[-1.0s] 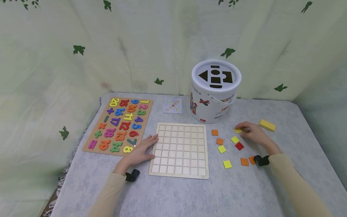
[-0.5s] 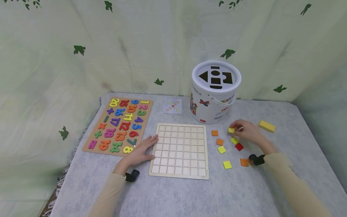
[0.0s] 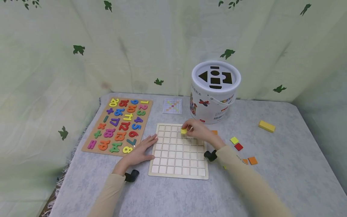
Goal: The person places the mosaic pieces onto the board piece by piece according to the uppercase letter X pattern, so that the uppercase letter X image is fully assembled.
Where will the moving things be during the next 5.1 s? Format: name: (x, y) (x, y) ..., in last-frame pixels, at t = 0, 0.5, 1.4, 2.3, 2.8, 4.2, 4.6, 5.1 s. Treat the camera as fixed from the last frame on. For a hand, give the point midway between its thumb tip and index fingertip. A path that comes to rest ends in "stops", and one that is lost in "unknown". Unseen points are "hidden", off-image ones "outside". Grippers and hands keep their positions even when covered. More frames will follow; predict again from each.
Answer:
yellow square tile: (184, 131) (167, 133) stops
orange square tile: (215, 132) (215, 132) (215, 132) (197, 136) (194, 135) stops
yellow square tile: (234, 140) (234, 140) (234, 140) (234, 140) (234, 140) (231, 138) (201, 137) (173, 140)
right hand: (179, 132) (163, 133) (201, 129) (192, 136) (193, 134) (224, 138) (195, 138) (167, 141)

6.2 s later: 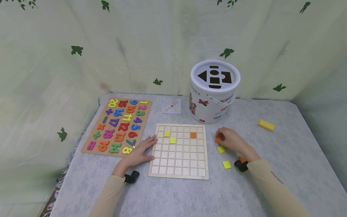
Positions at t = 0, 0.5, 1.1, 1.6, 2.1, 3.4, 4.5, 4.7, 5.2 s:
orange square tile: (218, 140) (214, 138) (191, 141) (187, 141) stops
red square tile: (239, 146) (239, 146) (239, 146) (239, 146) (238, 145) (179, 147) stops
orange square tile: (242, 159) (242, 159) (242, 159) (242, 159) (242, 159) (242, 159) (242, 159) (242, 160) (220, 150)
right hand: (212, 140) (205, 139) (184, 142) (193, 137) (232, 146) (174, 147) (229, 154) (233, 159) (212, 152)

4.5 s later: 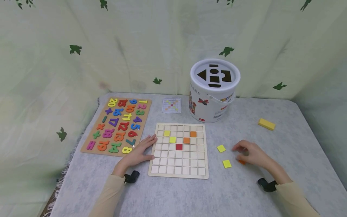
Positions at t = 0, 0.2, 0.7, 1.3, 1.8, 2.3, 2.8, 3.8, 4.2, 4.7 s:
orange square tile: (242, 162) (242, 159) (220, 150) (173, 154) stops
yellow square tile: (221, 148) (221, 148) (221, 148) (221, 148) (221, 148) (221, 148) (212, 148) (187, 154) stops
orange square tile: (253, 159) (253, 159) (253, 159) (253, 159) (253, 159) (253, 159) (253, 159) (253, 159) (252, 159) (243, 156)
right hand: (229, 153) (233, 158) (212, 151) (166, 155) (170, 151) (215, 148) (206, 150) (204, 150) (244, 158) (236, 156)

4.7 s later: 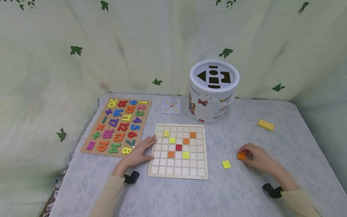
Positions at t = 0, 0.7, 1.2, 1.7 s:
orange square tile: (242, 156) (169, 162) (163, 162) (163, 161)
right hand: (235, 157) (164, 162) (158, 162) (163, 160)

